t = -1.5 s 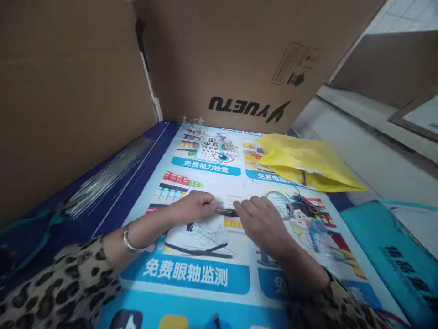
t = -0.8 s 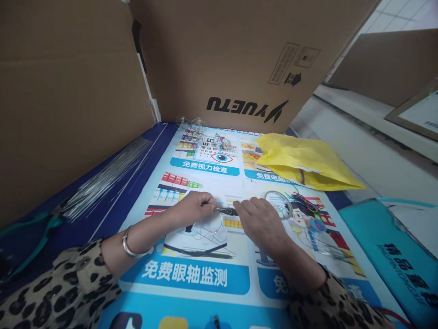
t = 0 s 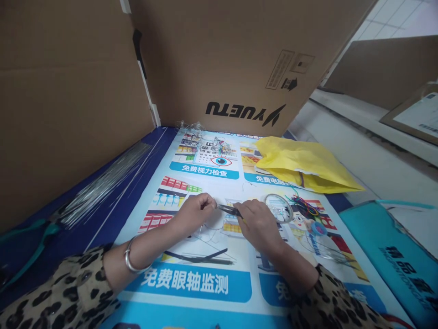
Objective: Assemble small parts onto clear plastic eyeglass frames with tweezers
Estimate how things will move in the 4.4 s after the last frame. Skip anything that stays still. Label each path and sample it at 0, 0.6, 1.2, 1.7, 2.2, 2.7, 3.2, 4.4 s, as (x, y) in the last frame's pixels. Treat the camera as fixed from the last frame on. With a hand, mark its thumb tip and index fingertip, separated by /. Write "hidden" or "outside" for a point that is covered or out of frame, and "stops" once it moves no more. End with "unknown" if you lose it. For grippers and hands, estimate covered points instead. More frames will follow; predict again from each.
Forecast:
thin silver wire frame with loops: (215, 215) (215, 215) (215, 215) (216, 206) (219, 212) (220, 214) (220, 212) (215, 215)
left hand: (215, 206)/(213, 211) (216, 209)/(213, 214) (216, 208)/(214, 213) (210, 197)/(207, 201) (218, 202)/(216, 204) (215, 210)/(219, 210) (215, 196)/(215, 201) (213, 200)/(214, 205)
right hand: (240, 213)/(234, 207) (240, 211)/(234, 204) (241, 213)/(234, 207) (235, 213)/(233, 211) (234, 214)/(231, 214) (233, 215)/(229, 210) (236, 211)/(232, 207) (229, 210)/(228, 212)

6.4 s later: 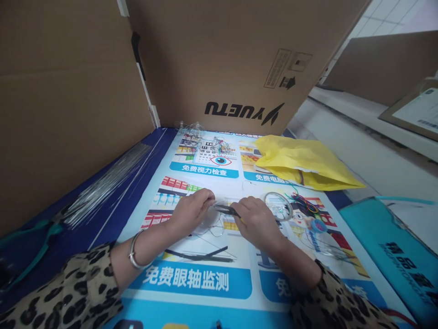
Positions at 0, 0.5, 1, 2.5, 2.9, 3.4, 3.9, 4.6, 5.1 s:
thin silver wire frame with loops: (214, 213) (214, 214) (216, 214) (218, 220) (219, 220) (215, 214) (213, 210) (215, 210) (219, 201)
left hand: (213, 201)/(213, 203) (213, 203)/(213, 205) (213, 207)/(214, 208) (220, 211)/(220, 217) (220, 215)/(221, 220) (215, 200)/(216, 204) (212, 197)/(212, 199) (216, 202)/(216, 208) (213, 192)/(216, 187)
right hand: (237, 214)/(232, 210) (237, 214)/(232, 210) (237, 214)/(233, 212) (235, 220)/(232, 218) (236, 221)/(234, 220) (235, 213)/(234, 213) (238, 214)/(235, 212) (237, 217)/(233, 216) (237, 209)/(239, 213)

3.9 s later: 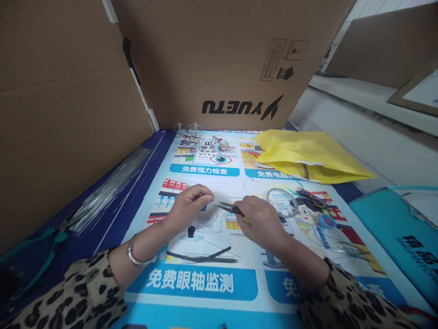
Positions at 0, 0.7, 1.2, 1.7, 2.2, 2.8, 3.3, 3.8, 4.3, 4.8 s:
yellow-handled needle-nose pliers: (237, 211) (234, 215) (242, 208) (244, 205) (242, 206) (243, 207) (243, 207) (243, 206) (249, 199) (243, 199)
thin silver wire frame with loops: (214, 210) (216, 210) (219, 201) (220, 199) (218, 202) (221, 212) (222, 212) (221, 211) (222, 213) (221, 209)
left hand: (211, 197)/(211, 200) (216, 202)/(217, 208) (211, 192)/(215, 187) (213, 195)/(214, 199) (210, 197)/(213, 197) (213, 204)/(219, 205) (213, 206)/(216, 211) (211, 204)/(214, 210) (214, 206)/(217, 211) (216, 200)/(220, 194)
right hand: (240, 213)/(237, 211) (239, 216)/(235, 215) (239, 208)/(242, 212) (238, 206)/(244, 214) (239, 208)/(239, 208) (244, 208)/(237, 203) (242, 208)/(236, 203) (241, 208)/(237, 203) (239, 204)/(237, 203) (237, 201)/(235, 197)

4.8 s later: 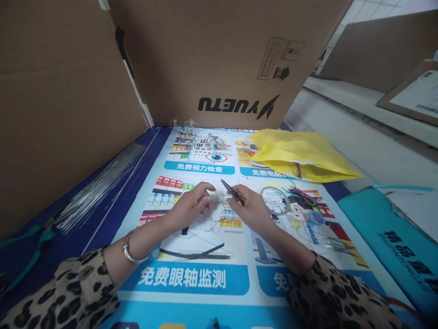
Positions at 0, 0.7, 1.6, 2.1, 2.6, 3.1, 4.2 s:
yellow-handled needle-nose pliers: (237, 196) (235, 193) (235, 197) (233, 193) stops
left hand: (210, 197)/(214, 192) (200, 195)/(205, 190) (200, 220)/(210, 208) (203, 218)/(208, 204) (205, 220)/(208, 213) (203, 220)/(213, 209) (201, 219)/(211, 205)
right hand: (231, 199)/(230, 195) (228, 198)/(228, 190) (233, 199)/(229, 192) (228, 195)/(228, 183) (227, 193)/(225, 182) (228, 202)/(220, 206) (229, 202)/(222, 206)

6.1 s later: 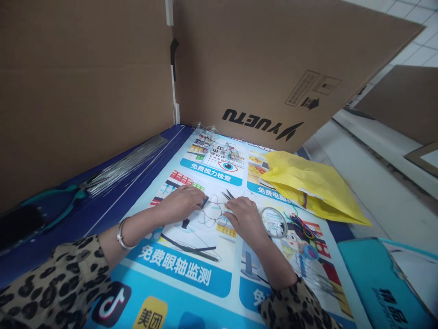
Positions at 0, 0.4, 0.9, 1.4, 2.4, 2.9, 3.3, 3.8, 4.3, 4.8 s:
left hand: (200, 206)/(200, 208) (200, 205)/(199, 208) (197, 204)/(199, 206) (196, 202)/(195, 204) (191, 203)/(196, 204) (192, 202)/(197, 204) (200, 203)/(204, 198) (204, 215)/(217, 198) (202, 216)/(214, 189) (202, 196)/(199, 194)
right hand: (227, 213)/(225, 206) (227, 213)/(226, 209) (227, 213)/(226, 210) (228, 212)/(225, 212) (227, 218)/(226, 212) (228, 218)/(226, 212) (229, 217)/(220, 200) (225, 217)/(215, 195) (226, 214)/(219, 191) (228, 200)/(224, 199)

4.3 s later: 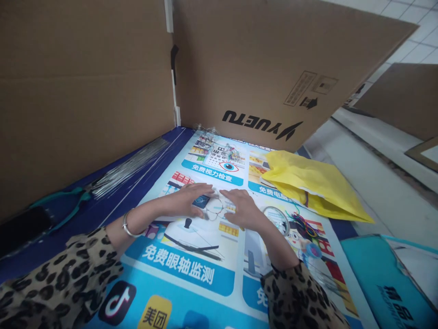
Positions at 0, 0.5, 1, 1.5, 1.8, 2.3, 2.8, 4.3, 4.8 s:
thin silver wire frame with loops: (216, 207) (214, 205) (214, 209) (214, 209) (213, 210) (213, 205) (214, 199) (209, 194) (211, 183)
left hand: (204, 215)/(215, 189) (203, 197)/(201, 195) (202, 195)/(205, 197) (200, 185)/(203, 184) (213, 212)/(221, 199) (213, 222)/(218, 201) (212, 206)/(216, 189) (203, 206)/(213, 194) (205, 189)/(213, 180)
right hand: (227, 214)/(220, 192) (229, 200)/(225, 199) (227, 200)/(221, 199) (232, 193)/(228, 192) (219, 201)/(216, 187) (202, 214)/(210, 191) (215, 204)/(215, 189) (181, 272)/(183, 260) (197, 268)/(198, 260)

